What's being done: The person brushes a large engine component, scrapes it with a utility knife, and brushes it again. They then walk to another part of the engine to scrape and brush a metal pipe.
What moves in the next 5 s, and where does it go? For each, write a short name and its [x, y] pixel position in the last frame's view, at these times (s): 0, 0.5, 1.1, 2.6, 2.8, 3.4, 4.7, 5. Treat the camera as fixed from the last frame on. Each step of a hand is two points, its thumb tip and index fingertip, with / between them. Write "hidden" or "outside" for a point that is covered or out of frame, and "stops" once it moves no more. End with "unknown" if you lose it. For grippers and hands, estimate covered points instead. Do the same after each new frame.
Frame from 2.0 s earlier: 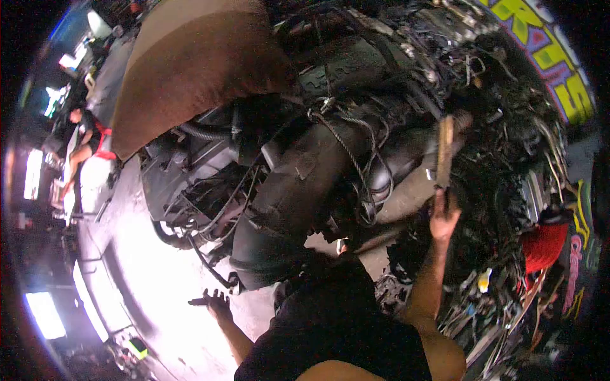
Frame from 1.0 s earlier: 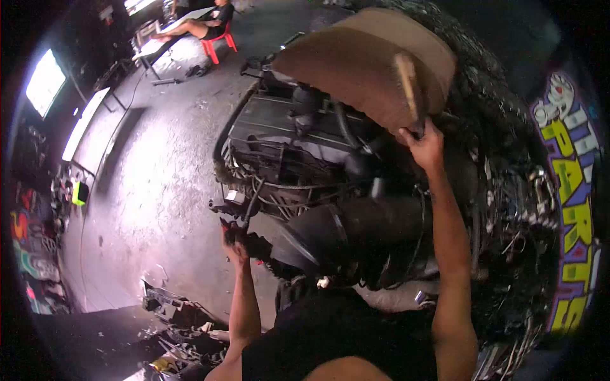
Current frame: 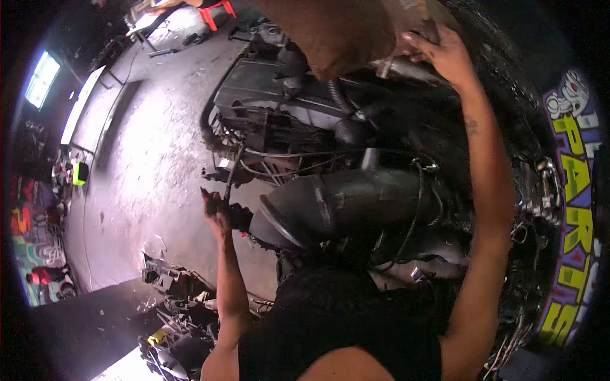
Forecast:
wooden wire brush: [425, 21] [369, 90] hidden [411, 199] [337, 171] [380, 124] [431, 154] [431, 154]
red utility knife: [209, 200] [207, 199] [210, 203] [207, 202] [208, 201] [208, 200] [235, 207] [290, 220]
brown pillow: [343, 29] [357, 25] outside [418, 36] stops
left hand: [217, 194]/[215, 191] [215, 193]/[216, 192] [216, 195]/[218, 194] [217, 194]/[219, 195] [216, 192]/[218, 193] [218, 192]/[218, 193] [252, 198]/[260, 177] [308, 217]/[311, 188]
right hand: [407, 33]/[406, 29] [412, 106]/[415, 76] outside [445, 219]/[436, 200] [374, 183]/[362, 169] [400, 153]/[396, 134] [360, 211]/[366, 177] [349, 237]/[350, 192]

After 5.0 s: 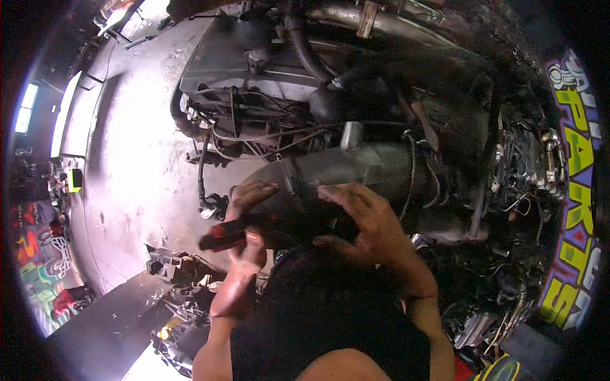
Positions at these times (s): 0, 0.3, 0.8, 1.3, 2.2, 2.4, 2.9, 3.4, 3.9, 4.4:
red utility knife: [243, 235] [254, 240] [352, 195] [369, 187] [372, 197] [373, 197] [368, 201] [354, 193] [343, 187] [360, 174]
left hand: [258, 236]/[271, 188] [254, 255]/[291, 201] [289, 232]/[274, 197] [265, 205]/[263, 191] [262, 206]/[261, 194] stops
right hand: [320, 242]/[317, 190] [302, 266]/[289, 227] [360, 213]/[361, 183] [366, 222]/[374, 175] [389, 210]/[385, 202] [387, 210]/[385, 206] [370, 213]/[377, 188] [360, 207]/[359, 176] [349, 204]/[346, 172] [379, 185]/[362, 161]

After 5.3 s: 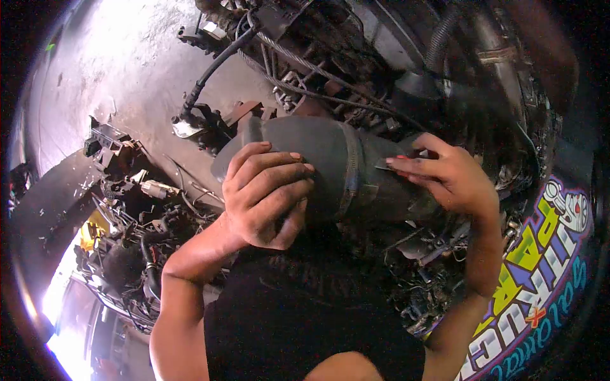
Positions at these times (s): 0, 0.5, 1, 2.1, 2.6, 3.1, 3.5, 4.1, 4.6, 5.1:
wooden wire brush: [475, 182] [475, 182] [475, 182] [500, 202] [381, 147] [377, 200] [464, 220] [384, 150] [411, 214] [391, 224]
red utility knife: [405, 171] [415, 173] [429, 188] [248, 158] [258, 170] [268, 173] [265, 169] [263, 170] [255, 165] [249, 156]
left hand: [296, 195]/[307, 180] [295, 196]/[304, 178] [302, 200]/[314, 184] [261, 148]/[266, 121] [261, 151]/[271, 129] [265, 154]/[274, 134] [264, 154]/[272, 132] [261, 160]/[270, 134] [261, 154]/[266, 136] [253, 155]/[261, 130]
right hand: [423, 178]/[398, 163] [431, 180]/[408, 166] [434, 202]/[429, 168] [482, 242]/[502, 227] [391, 221]/[401, 174] [375, 260]/[390, 222] [452, 302]/[482, 271] [383, 226]/[396, 191] [429, 297]/[435, 277] [353, 335]/[367, 322]

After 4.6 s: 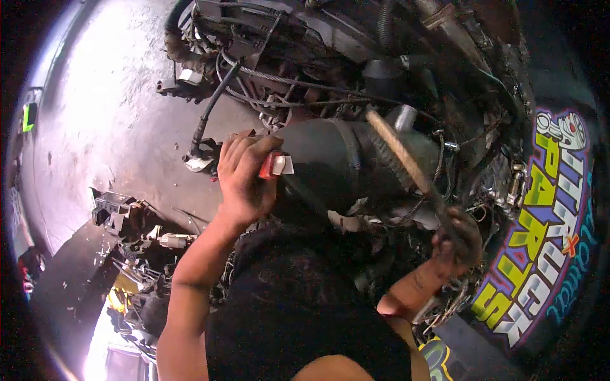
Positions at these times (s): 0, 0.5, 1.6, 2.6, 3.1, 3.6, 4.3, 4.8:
wooden wire brush: [410, 169] [395, 176] [394, 171] [416, 145] [452, 190] [437, 170] [437, 167] [396, 131]
left hand: [274, 158]/[275, 138] [267, 160]/[269, 137] [269, 157]/[271, 135] [268, 156]/[267, 139] [269, 150]/[265, 134] [274, 152]/[265, 138] [267, 162]/[260, 136] [265, 168]/[257, 136]
right hand: [454, 233]/[452, 217] [400, 285]/[407, 270] [392, 228]/[390, 228] [479, 210]/[464, 199] [475, 233]/[477, 207] [462, 218]/[458, 184] [466, 195]/[452, 164] [421, 180]/[419, 152]

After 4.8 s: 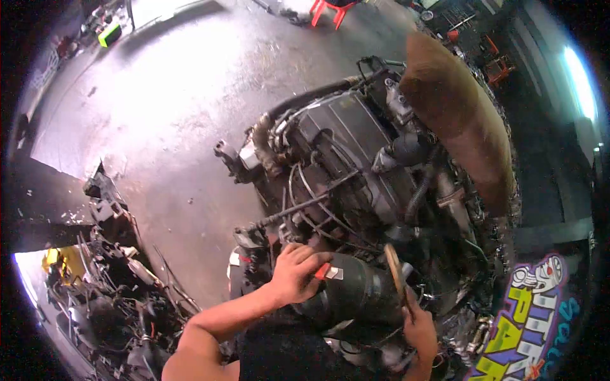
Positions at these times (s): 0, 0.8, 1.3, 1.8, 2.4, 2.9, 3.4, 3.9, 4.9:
wooden wire brush: [397, 278] [420, 253] [421, 249] [423, 253] stops
red utility knife: [325, 271] [318, 263] [318, 263] [334, 230] [498, 128] [360, 279] [352, 267] [353, 269] [348, 264]
left hand: [318, 274]/[329, 253] [315, 266]/[325, 252] [323, 267]/[326, 255] [340, 240]/[343, 232] [496, 141]/[505, 113] [353, 275]/[371, 267] [345, 267]/[362, 257] [350, 270]/[361, 261] [344, 263]/[363, 249]
right hand: [405, 311]/[408, 294] [404, 286]/[418, 274] [400, 281]/[411, 272] [399, 283]/[418, 277] [398, 287]/[416, 276] [393, 284]/[416, 276] [393, 285]/[419, 276] [396, 285]/[424, 277] [405, 279]/[426, 271]

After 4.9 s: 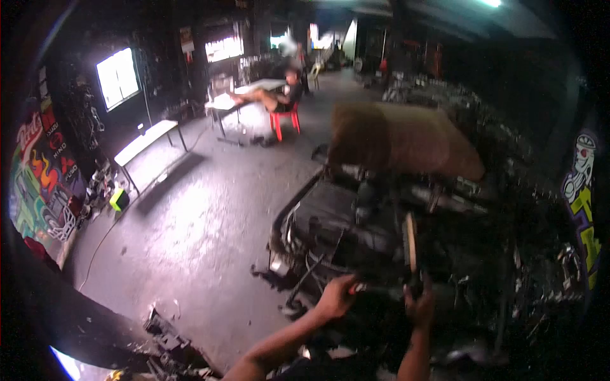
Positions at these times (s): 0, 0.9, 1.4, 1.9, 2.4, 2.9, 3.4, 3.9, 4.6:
red utility knife: [356, 288] [354, 287] [355, 287] [354, 287] [354, 287] [355, 287] [258, 201] [334, 292] [325, 290]
left hand: [353, 288]/[360, 272] [355, 289]/[359, 276] [354, 290]/[358, 279] [353, 292]/[358, 278] [354, 291]/[359, 278] [356, 289]/[359, 279] [276, 190]/[275, 178] [341, 291]/[339, 276] [341, 286]/[341, 289]

